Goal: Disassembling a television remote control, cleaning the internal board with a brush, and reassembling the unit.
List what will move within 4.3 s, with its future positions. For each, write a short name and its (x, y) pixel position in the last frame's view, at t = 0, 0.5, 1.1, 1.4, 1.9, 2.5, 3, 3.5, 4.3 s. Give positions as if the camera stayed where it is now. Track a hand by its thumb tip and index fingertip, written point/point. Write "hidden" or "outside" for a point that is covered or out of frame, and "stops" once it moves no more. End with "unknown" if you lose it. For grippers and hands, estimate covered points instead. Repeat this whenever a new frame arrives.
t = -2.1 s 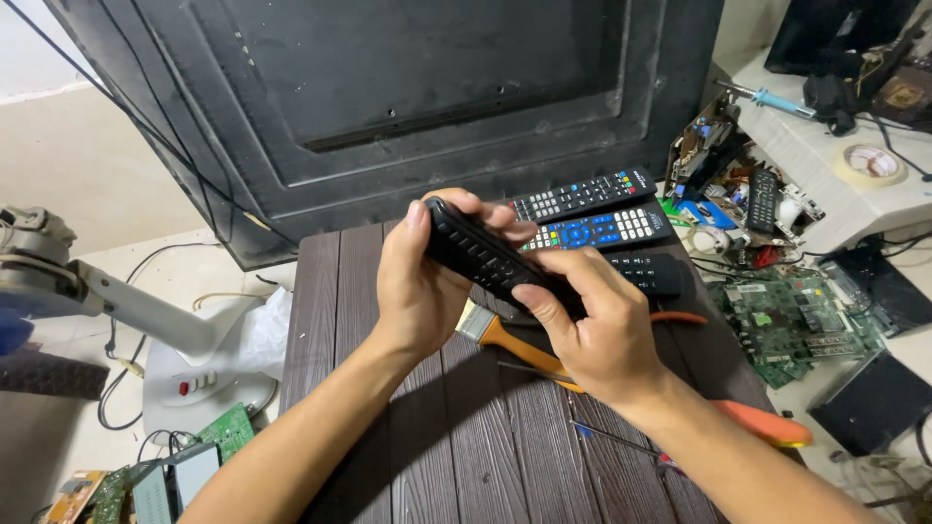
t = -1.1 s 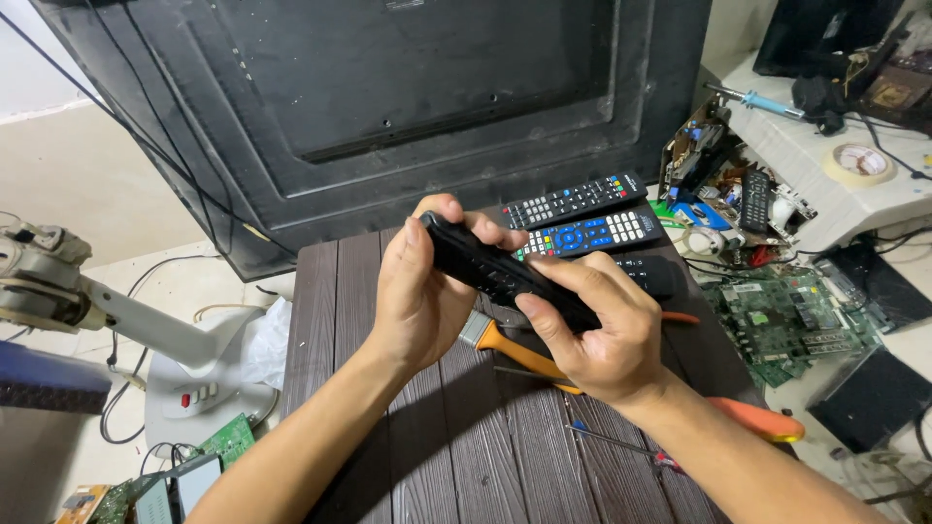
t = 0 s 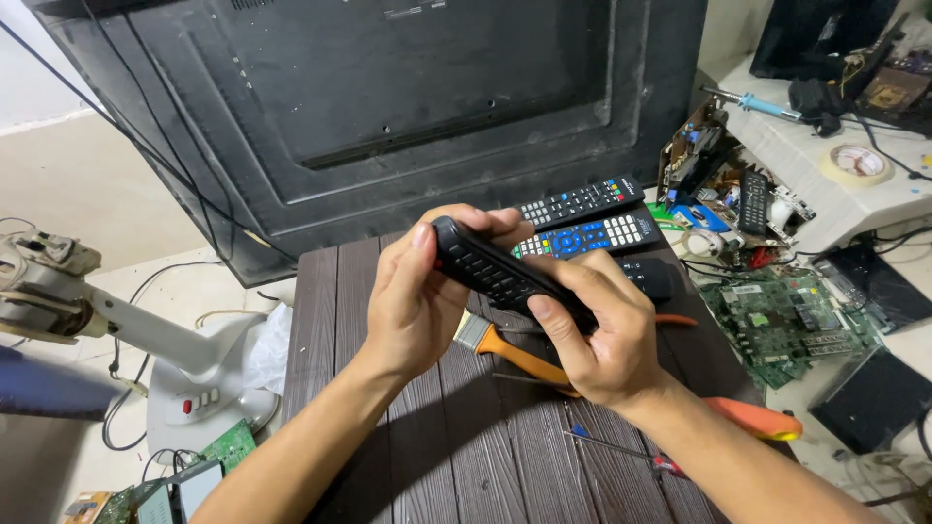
black Samsung remote control: (507, 277) (503, 277) (524, 294) (544, 281) (546, 286) (540, 305) (512, 274) (525, 267) (492, 281)
left hand: (420, 226)/(486, 217) (401, 213)/(448, 224) (475, 254)/(523, 272) (508, 271)/(541, 241) (508, 274)/(540, 242) (529, 301)/(517, 242) (467, 235)/(506, 211) (502, 255)/(533, 224) (501, 259)/(510, 240)
right hand: (536, 290)/(528, 261) (529, 291)/(529, 259) (522, 289)/(515, 268) (562, 267)/(534, 257) (561, 275)/(532, 265) (549, 273)/(526, 317) (549, 255)/(515, 306) (559, 254)/(550, 325) (527, 279)/(509, 283)

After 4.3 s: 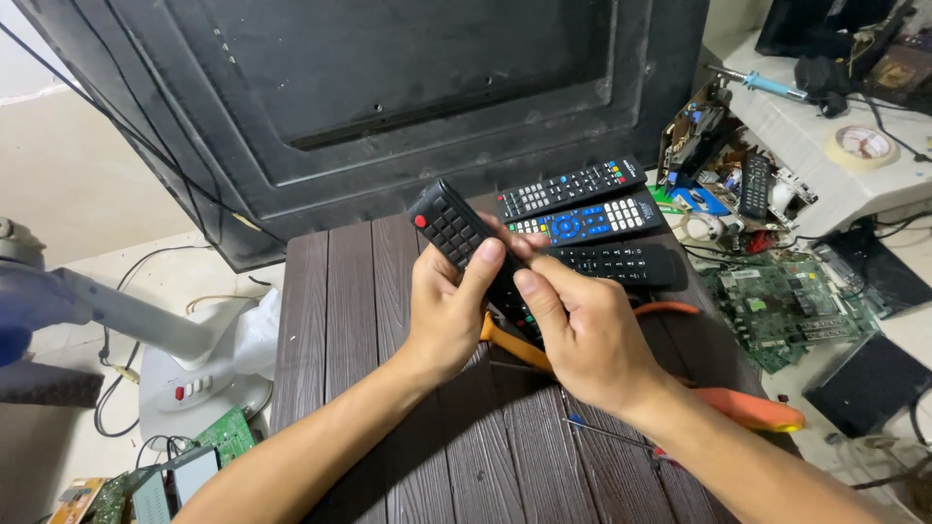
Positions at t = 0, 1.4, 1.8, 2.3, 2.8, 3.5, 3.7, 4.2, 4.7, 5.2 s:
black Samsung remote control: (488, 266) (495, 263) (495, 261) (501, 258) (505, 262) (557, 266) (546, 282) (541, 287) (552, 303) (535, 314)
left hand: (497, 242)/(506, 222) (525, 299)/(455, 220) (531, 283)/(478, 241) (498, 282)/(465, 219) (521, 306)/(505, 207) (515, 262)/(530, 203) (549, 289)/(540, 232) (525, 262)/(529, 230) (509, 254)/(553, 243) (490, 255)/(533, 234)
right hand: (524, 264)/(505, 268) (507, 293)/(513, 243) (520, 276)/(510, 252) (514, 285)/(516, 257) (527, 293)/(496, 277) (609, 221)/(638, 166) (557, 257)/(576, 195) (557, 249)/(554, 258) (569, 251)/(552, 281) (541, 272)/(533, 274)

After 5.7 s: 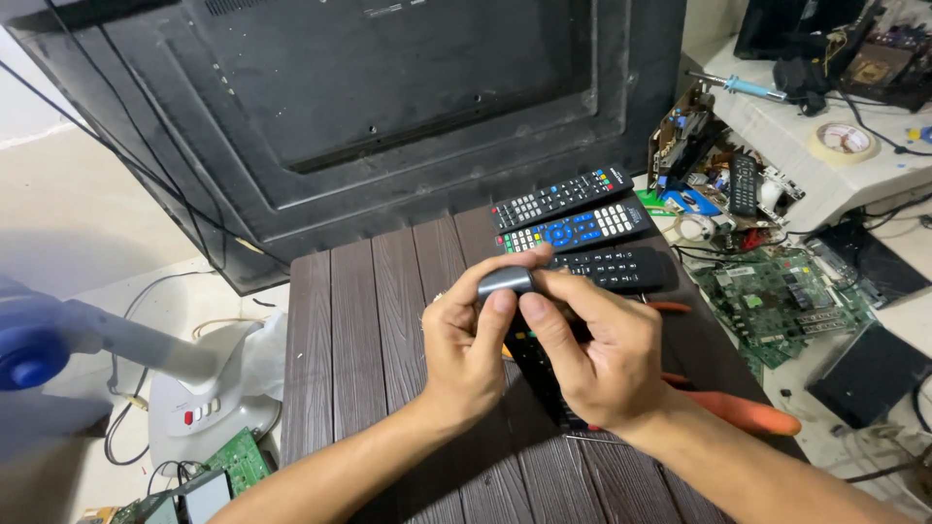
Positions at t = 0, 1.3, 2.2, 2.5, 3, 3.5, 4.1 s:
black Samsung remote control: (530, 346) (560, 333) (515, 246) (484, 250) (442, 277) (405, 295) (411, 298)
left hand: (508, 294)/(533, 259) (561, 386)/(539, 243) (492, 271)/(411, 172) (498, 205)/(446, 137) (398, 240)/(427, 210) (339, 215)/(420, 198) (334, 221)/(413, 210)
right hand: (536, 303)/(523, 280) (623, 346)/(608, 285) (608, 288)/(626, 238) (490, 334)/(486, 256) (447, 320)/(460, 270) (404, 394)/(413, 307) (412, 407)/(432, 294)

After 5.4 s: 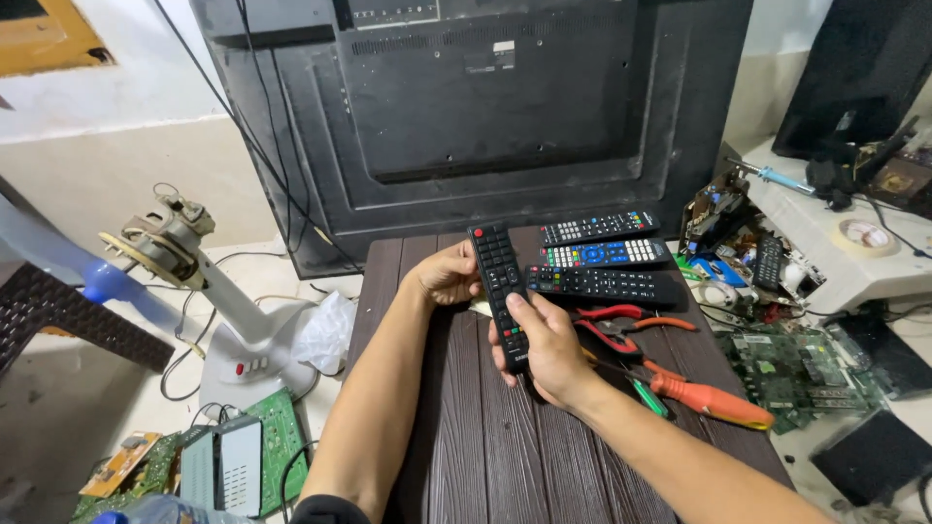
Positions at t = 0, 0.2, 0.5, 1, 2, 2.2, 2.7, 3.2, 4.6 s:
black Samsung remote control: (502, 298) (502, 301) (508, 310) (497, 304) (498, 293) (499, 294) (513, 287) (442, 258) (401, 266)
long black remote control: (601, 284) (601, 284) (601, 284) (601, 284) (601, 284) (601, 284) (601, 284) (601, 284) (525, 267)
left hand: (474, 269)/(485, 268) (473, 270)/(482, 268) (478, 284)/(485, 281) (463, 263)/(501, 269) (469, 273)/(514, 267) (468, 273)/(512, 269) (491, 257)/(487, 268) (462, 218)/(459, 230) (522, 239)/(511, 219)
right hand: (510, 293)/(498, 314) (504, 300)/(491, 319) (510, 295)/(489, 312) (507, 303)/(481, 310) (507, 290)/(480, 294) (506, 290)/(481, 299) (524, 283)/(489, 303) (498, 299)/(491, 295) (518, 283)/(520, 234)

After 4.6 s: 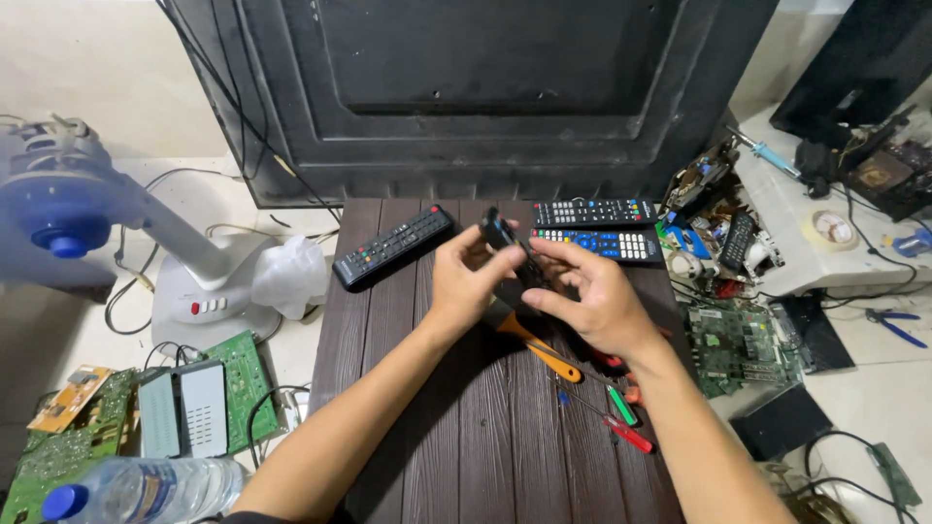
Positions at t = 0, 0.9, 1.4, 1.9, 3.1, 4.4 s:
long black remote control: (521, 265) (463, 269) (469, 272) stops
large orange-handled screwdriver: (635, 393) (635, 393) (635, 393) (660, 415) hidden (620, 286)
left hand: (527, 252)/(516, 222) (435, 203)/(457, 216) (450, 210)/(462, 227) (454, 212)/(474, 223) (472, 213)/(481, 231) (464, 210)/(473, 228)
right hand: (520, 302)/(526, 243) (559, 357)/(552, 353) (569, 428)/(583, 409) (624, 363)/(621, 361) (585, 316)/(582, 309) (592, 368)/(588, 340)

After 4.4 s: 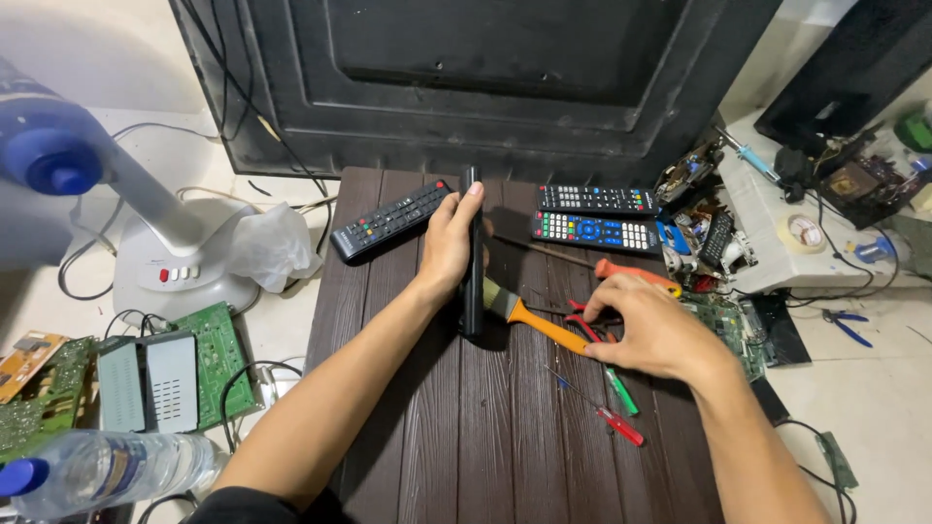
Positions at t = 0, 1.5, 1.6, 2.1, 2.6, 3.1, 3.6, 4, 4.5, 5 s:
long black remote control: (473, 255) (482, 250) (481, 250) (479, 253) (480, 253) (482, 258) (486, 261) (482, 251) (488, 252) (494, 250)
small green-handled screwdriver: (620, 390) (605, 372) (601, 370) (564, 366) (564, 363) (570, 351) (573, 347) (554, 334) (562, 317) (550, 299)
red-handled pliers: (582, 316) (594, 289) stops
left hand: (479, 186)/(483, 205) (491, 199)/(468, 194) (492, 200)/(468, 194) (481, 200)/(469, 195) (481, 201)/(465, 189) (481, 205)/(470, 191) (492, 207)/(468, 182) (512, 236)/(478, 193) (495, 214)/(479, 192) (494, 215)/(483, 186)
right hand: (596, 352)/(592, 325) (597, 376)/(612, 371) (601, 374)/(608, 379) (546, 352)/(532, 325) (546, 351)/(523, 331) (547, 341)/(523, 324) (551, 336)/(525, 323) (557, 341)/(528, 313) (545, 312)/(522, 287) (558, 310)/(530, 279)

